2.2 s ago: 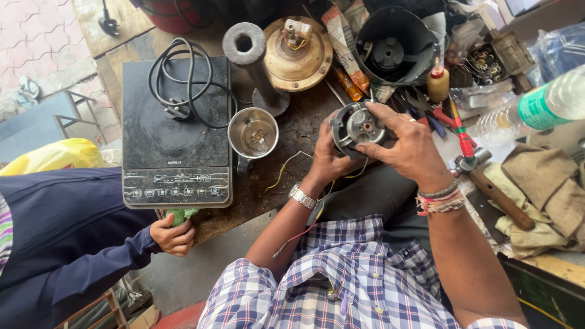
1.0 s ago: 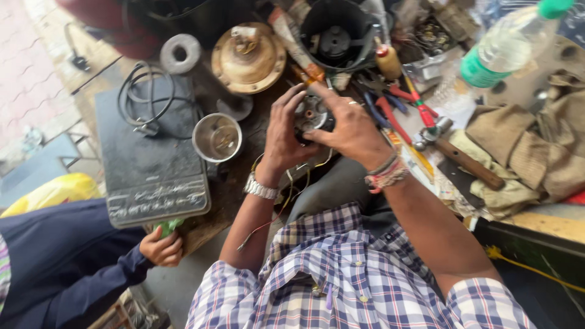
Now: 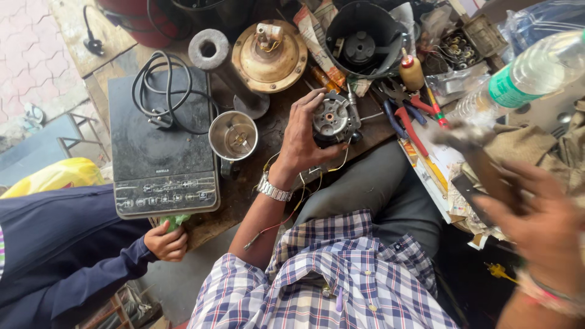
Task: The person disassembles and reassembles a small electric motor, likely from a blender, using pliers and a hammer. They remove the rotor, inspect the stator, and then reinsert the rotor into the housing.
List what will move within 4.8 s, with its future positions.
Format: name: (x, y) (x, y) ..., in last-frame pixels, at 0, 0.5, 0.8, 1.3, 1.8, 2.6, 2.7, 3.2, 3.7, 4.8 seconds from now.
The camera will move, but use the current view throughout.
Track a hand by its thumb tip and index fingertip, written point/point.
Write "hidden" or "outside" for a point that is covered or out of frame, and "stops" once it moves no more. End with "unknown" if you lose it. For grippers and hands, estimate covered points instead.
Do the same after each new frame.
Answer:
ball-peen hammer with wooden handle: (484, 171) (371, 129) (368, 130) (364, 136) (374, 143) (370, 147) (374, 147) (406, 149) (375, 145) (366, 127)
right hand: (482, 203)/(508, 168) (376, 152)/(376, 119) (378, 153)/(378, 124) (370, 159)/(370, 130) (382, 169)/(386, 143) (378, 168)/(379, 142) (381, 168)/(384, 144) (408, 172)/(418, 151) (379, 167)/(383, 146) (368, 145)/(372, 124)

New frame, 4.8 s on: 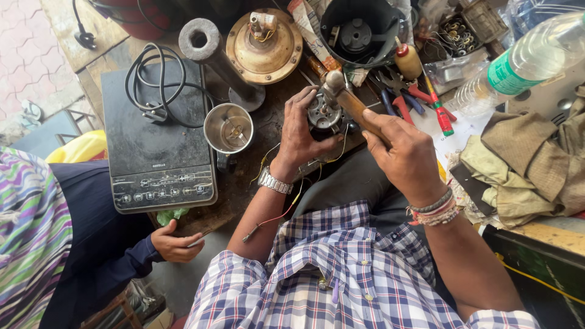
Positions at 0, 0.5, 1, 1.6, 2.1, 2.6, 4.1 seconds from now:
small electric motor with wires: (324, 112) (318, 106) (305, 101) (307, 100) (306, 102) (323, 113) (328, 116)
ball-peen hammer with wooden handle: (361, 114) (442, 153) (462, 164) (471, 171) (471, 171) (471, 171) (366, 114)
left hand: (339, 138)/(314, 90) (332, 129)/(304, 82) (314, 117)/(292, 84) (316, 117)/(292, 83) (314, 119)/(293, 85) (337, 133)/(311, 87) (341, 138)/(311, 85)
right hand: (365, 132)/(369, 111) (444, 169)/(450, 152) (466, 183)/(466, 173) (320, 144)/(351, 94) (305, 131)/(324, 90) (412, 156)/(427, 133) (361, 113)/(364, 87)

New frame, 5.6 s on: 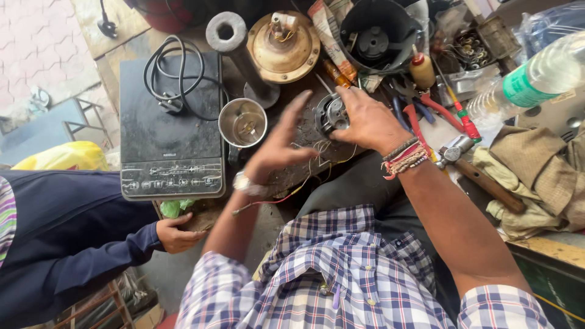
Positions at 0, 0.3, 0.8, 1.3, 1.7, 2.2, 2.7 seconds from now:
small electric motor with wires: (335, 115) (339, 116) (341, 128) (343, 130) (353, 126) (353, 127) (355, 118)
left hand: (319, 153)/(307, 92) (298, 213)/(319, 213) (311, 127)/(350, 135) (317, 122)/(342, 112) (332, 120)/(336, 99) (349, 148)/(326, 94) (362, 153)/(327, 84)
right hand: (335, 137)/(341, 87) (334, 136)/(346, 85) (336, 146)/(354, 97) (340, 163)/(376, 126) (346, 158)/(395, 117) (349, 161)/(398, 123) (351, 159)/(406, 112)

